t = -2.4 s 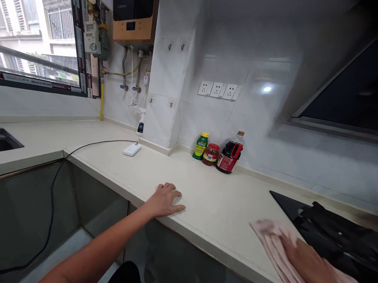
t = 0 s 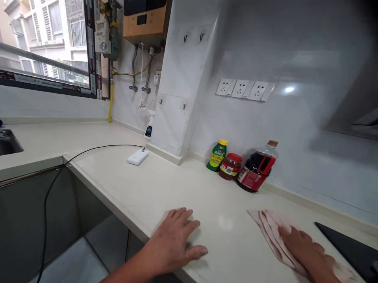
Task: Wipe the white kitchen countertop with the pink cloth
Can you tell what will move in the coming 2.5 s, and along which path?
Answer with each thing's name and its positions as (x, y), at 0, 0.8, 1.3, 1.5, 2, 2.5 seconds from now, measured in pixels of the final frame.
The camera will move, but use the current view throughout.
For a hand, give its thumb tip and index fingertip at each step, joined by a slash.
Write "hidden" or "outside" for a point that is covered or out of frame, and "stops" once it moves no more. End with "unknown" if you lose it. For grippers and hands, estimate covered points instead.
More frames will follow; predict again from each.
pink cloth: (286, 240) (147, 200) (207, 213) (273, 235) (274, 268) outside
left hand: (206, 255)/(201, 225) (195, 233)/(190, 211) (193, 231)/(191, 215) (193, 230)/(188, 221) stops
right hand: (276, 224)/(275, 219) (142, 205)/(142, 187) (205, 210)/(199, 200) (272, 231)/(261, 223) unknown

